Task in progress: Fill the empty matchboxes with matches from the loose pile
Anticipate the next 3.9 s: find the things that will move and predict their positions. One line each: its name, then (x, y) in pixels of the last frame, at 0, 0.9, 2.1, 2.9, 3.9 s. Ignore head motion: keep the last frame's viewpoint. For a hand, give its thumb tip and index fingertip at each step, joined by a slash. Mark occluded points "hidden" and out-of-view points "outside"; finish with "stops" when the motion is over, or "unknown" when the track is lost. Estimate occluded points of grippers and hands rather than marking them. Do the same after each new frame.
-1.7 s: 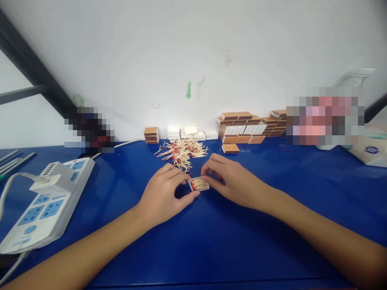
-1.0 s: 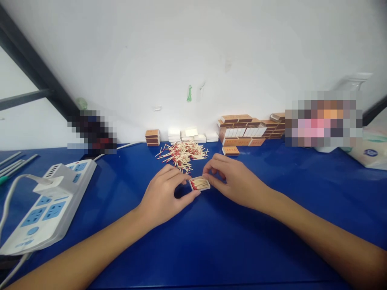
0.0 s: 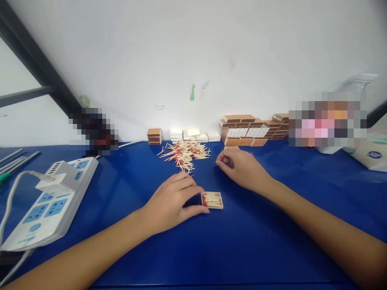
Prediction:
matchbox tray full of matches: (212, 200) (210, 196) (208, 188) (202, 179) (202, 183)
small bunch of matches: hidden (203, 162) (206, 167) (201, 174) (203, 180)
left hand: (209, 210)/(205, 192) (209, 207)/(204, 193) (205, 196)/(201, 187) (200, 186)/(193, 178) (200, 191)/(196, 182)
right hand: (219, 162)/(220, 164) (209, 162)/(209, 162) (212, 165)/(214, 168) (209, 173)/(212, 177) (211, 180)/(208, 179)

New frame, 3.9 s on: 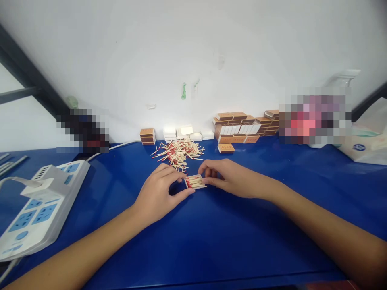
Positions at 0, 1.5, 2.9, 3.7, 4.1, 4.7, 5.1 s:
matchbox tray full of matches: (195, 182) (196, 181) (197, 185) (198, 186) (197, 184) (186, 164) (186, 165)
brown matchbox sleeve: (272, 112) (272, 112) (272, 112) (275, 112) (253, 124) (202, 153) (199, 155)
left hand: (193, 190)/(188, 181) (194, 188)/(189, 181) (196, 193)/(191, 183) (196, 193)/(192, 185) (195, 191)/(191, 182) (184, 172)/(178, 166) (184, 173)/(178, 166)
right hand: (203, 179)/(201, 178) (199, 172)/(204, 175) (199, 180)/(202, 179) (276, 113)/(289, 109) unknown

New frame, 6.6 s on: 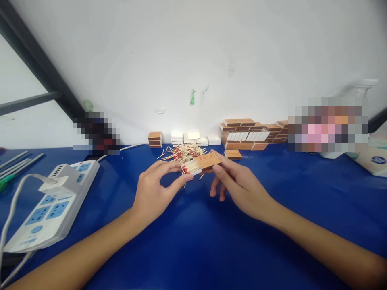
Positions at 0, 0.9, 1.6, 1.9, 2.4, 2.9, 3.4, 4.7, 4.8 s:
matchbox tray full of matches: (192, 168) (194, 187) (191, 194) hidden hidden hidden hidden hidden hidden
brown matchbox sleeve: (209, 161) (201, 176) (194, 187) (195, 192) (167, 156) (151, 130) stops
left hand: (189, 176)/(183, 168) (199, 200)/(195, 169) (201, 203)/(201, 174) (203, 215)/(205, 182) (178, 165)/(170, 148) (154, 135)/(148, 125) (153, 134)/(148, 127) (183, 179)/(184, 178) (184, 179)/(185, 178)
right hand: (213, 164)/(202, 152) (206, 178)/(193, 164) (200, 190)/(185, 185) (199, 192)/(183, 182) (203, 186)/(196, 167) (204, 188)/(197, 178) (205, 188)/(199, 182) (214, 168)/(214, 173) (226, 153)/(230, 160)

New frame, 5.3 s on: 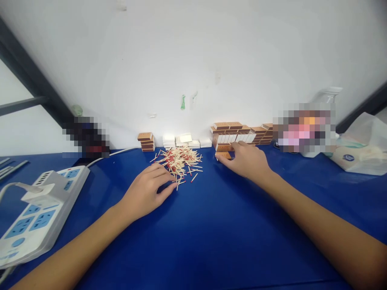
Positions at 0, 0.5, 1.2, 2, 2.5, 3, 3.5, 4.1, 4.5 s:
white matchbox tray: (186, 139) (184, 139) (186, 192) (190, 192) (189, 194) (191, 193) (188, 190) stops
red-tipped match: (194, 177) (194, 177) (194, 177) (193, 182) (192, 199) hidden hidden hidden hidden
small bunch of matches: hidden hidden hidden hidden hidden (193, 170) (200, 181) stops
left hand: (177, 184)/(179, 184) (176, 185)/(179, 184) (189, 203)/(184, 179) (186, 201)/(185, 191) (187, 202)/(186, 191) (187, 202)/(186, 192) (185, 198)/(184, 188) stops
right hand: (219, 155)/(230, 154) (195, 142)/(192, 142) (197, 195)/(198, 197) (195, 180)/(198, 183) (196, 180)/(199, 183) (198, 169)/(200, 171) (201, 173)/(203, 176) (204, 183)/(204, 183) (201, 180)/(206, 183)

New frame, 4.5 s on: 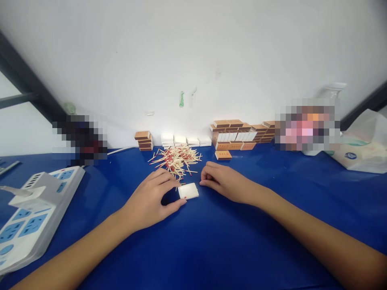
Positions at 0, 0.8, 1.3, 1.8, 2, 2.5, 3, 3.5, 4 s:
white matchbox tray: (188, 191) (189, 194) (190, 194) (190, 195) (188, 195) (190, 196) stops
small bunch of matches: (201, 181) (200, 181) (201, 178) (197, 181) (190, 199) (190, 201) hidden hidden hidden
left hand: (185, 200)/(184, 188) (186, 201)/(186, 190) (186, 203)/(186, 191) (186, 203)/(185, 191) (186, 203)/(185, 193) (187, 204)/(186, 194) (188, 206)/(187, 195) stops
right hand: (202, 180)/(206, 183) (204, 177)/(209, 174) (207, 176)/(209, 179) (200, 179)/(203, 184) (196, 192)/(197, 195) (197, 196)/(200, 202) (194, 171)/(195, 173) (196, 170)/(196, 173) (197, 170)/(199, 173)

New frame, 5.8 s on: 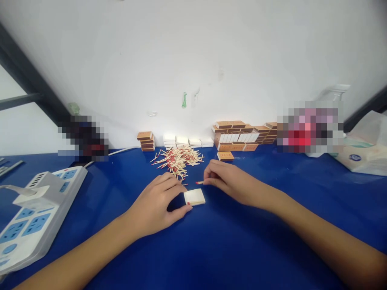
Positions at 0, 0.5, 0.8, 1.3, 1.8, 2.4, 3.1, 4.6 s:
white matchbox tray: (194, 197) (196, 203) (206, 228) (196, 205) (195, 200) stops
small bunch of matches: (200, 183) (195, 204) hidden hidden hidden hidden hidden hidden
small bunch of matches: hidden (182, 185) (178, 185) (198, 179) (203, 180) (209, 185) (201, 184) (195, 199)
left hand: (191, 206)/(190, 194) (192, 213)/(190, 202) (201, 237)/(201, 222) (193, 215)/(191, 202) (192, 208)/(189, 196) stops
right hand: (205, 180)/(208, 183) (195, 192)/(197, 194) (184, 186)/(179, 183) (199, 179)/(202, 181) (206, 181)/(214, 180) (215, 178)/(203, 179) (206, 182)/(210, 186) (204, 197)/(203, 194)

